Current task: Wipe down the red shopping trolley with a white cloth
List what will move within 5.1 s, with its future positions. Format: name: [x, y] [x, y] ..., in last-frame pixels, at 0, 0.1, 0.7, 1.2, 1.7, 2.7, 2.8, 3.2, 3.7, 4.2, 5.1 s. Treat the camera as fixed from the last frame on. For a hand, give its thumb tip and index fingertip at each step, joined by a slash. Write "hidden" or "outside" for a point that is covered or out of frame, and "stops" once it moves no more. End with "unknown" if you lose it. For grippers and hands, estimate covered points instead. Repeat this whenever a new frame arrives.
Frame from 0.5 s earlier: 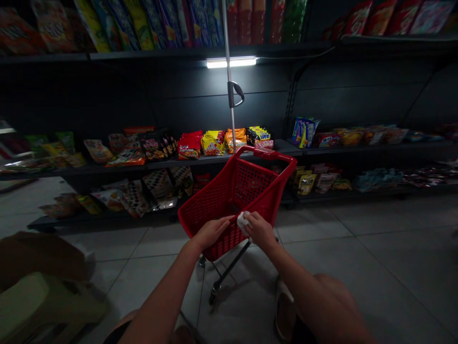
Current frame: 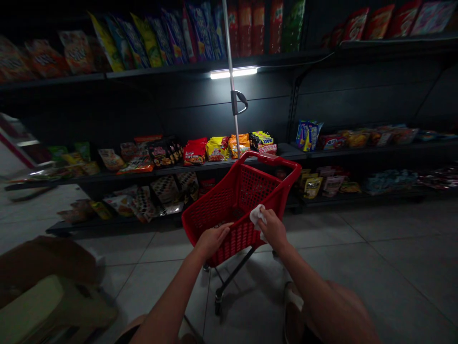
red shopping trolley: [240, 208] [240, 206] [250, 203] [250, 199] stops
white cloth: [257, 215] [251, 219] [254, 219] [247, 219] [249, 220] [276, 219] [270, 222] [245, 235] [228, 242] [235, 235] [224, 248]
left hand: [228, 229]/[233, 224] [227, 224]/[232, 222] [233, 218]/[239, 220] [228, 215]/[230, 220] [229, 216]/[232, 218] [236, 220]/[241, 222] stops
right hand: [260, 219]/[259, 207] [256, 224]/[253, 211] [259, 219]/[256, 211] [254, 220]/[248, 212] [255, 221]/[249, 211] [276, 215]/[276, 207] unknown

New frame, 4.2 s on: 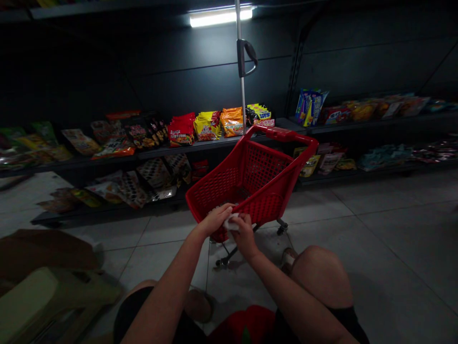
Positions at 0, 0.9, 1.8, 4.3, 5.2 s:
white cloth: [231, 223] [220, 236] hidden hidden [215, 236]
right hand: [235, 226]/[232, 219] [225, 244]/[217, 237] unknown

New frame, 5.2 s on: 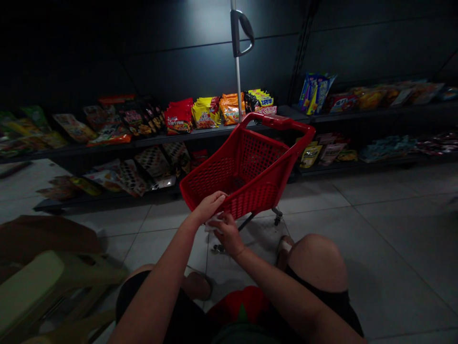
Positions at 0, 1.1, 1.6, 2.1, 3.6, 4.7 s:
white cloth: [214, 223] [253, 193] [267, 171] [259, 171] [263, 171] [275, 175]
left hand: [224, 197]/[228, 199] [219, 191]/[221, 196] [220, 191]/[221, 196] [217, 193]/[220, 198] [221, 189]/[221, 194] [219, 188]/[218, 194]
right hand: [219, 231]/[211, 224] [257, 189]/[255, 185] [268, 176]/[267, 171] [256, 184]/[247, 180] [260, 182]/[256, 175] [273, 183]/[270, 177]

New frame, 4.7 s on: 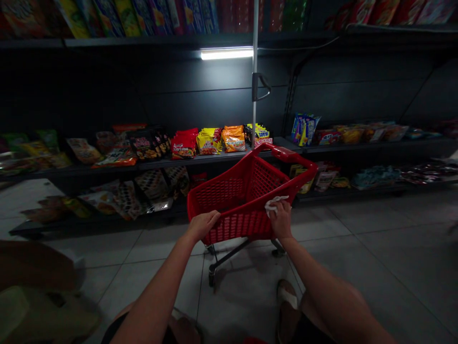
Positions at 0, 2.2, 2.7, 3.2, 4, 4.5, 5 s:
red shopping trolley: [247, 196] [250, 196] [252, 195] [250, 199] [236, 200] stops
white cloth: [274, 203] [250, 236] hidden hidden [255, 210] [270, 211] [268, 223]
left hand: [219, 214]/[218, 221] [225, 218]/[225, 222] [227, 220]/[226, 223] [224, 223]/[222, 228] [211, 224]/[210, 229] [206, 226]/[205, 230] [217, 215]/[217, 217]
right hand: [272, 210]/[270, 205] [257, 232]/[261, 230] unknown

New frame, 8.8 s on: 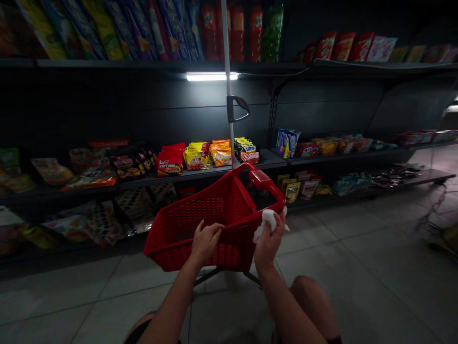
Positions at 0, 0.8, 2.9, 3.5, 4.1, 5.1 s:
red shopping trolley: [213, 220] [214, 226] [206, 223] [208, 224] [207, 229] [211, 223]
white cloth: [267, 223] [256, 222] [243, 195] [235, 202] [242, 201] [254, 196]
left hand: [221, 229]/[225, 229] [215, 232]/[216, 239] [194, 232]/[199, 248] [188, 234]/[193, 250] [169, 239]/[174, 258] [202, 254]/[212, 253]
right hand: [266, 224]/[269, 213] [255, 236]/[248, 237] [242, 197]/[239, 196] [234, 201]/[227, 203] [245, 208]/[238, 205] [253, 188]/[259, 196]

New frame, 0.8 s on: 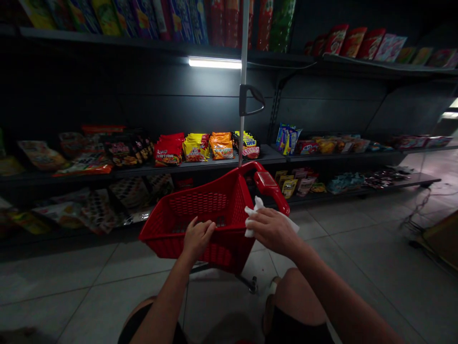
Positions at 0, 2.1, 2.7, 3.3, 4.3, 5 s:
white cloth: [256, 216] [243, 189] [235, 196] [244, 194] [255, 190] [269, 205]
left hand: [214, 224]/[215, 231] [195, 223]/[200, 239] [189, 225]/[193, 241] [170, 229]/[175, 248] [204, 244]/[213, 244] [203, 245]/[214, 242]
right hand: [255, 228]/[248, 229] [242, 191]/[239, 190] [234, 195]/[227, 196] [246, 201]/[239, 198] [254, 182]/[259, 190] [262, 202]/[258, 198]

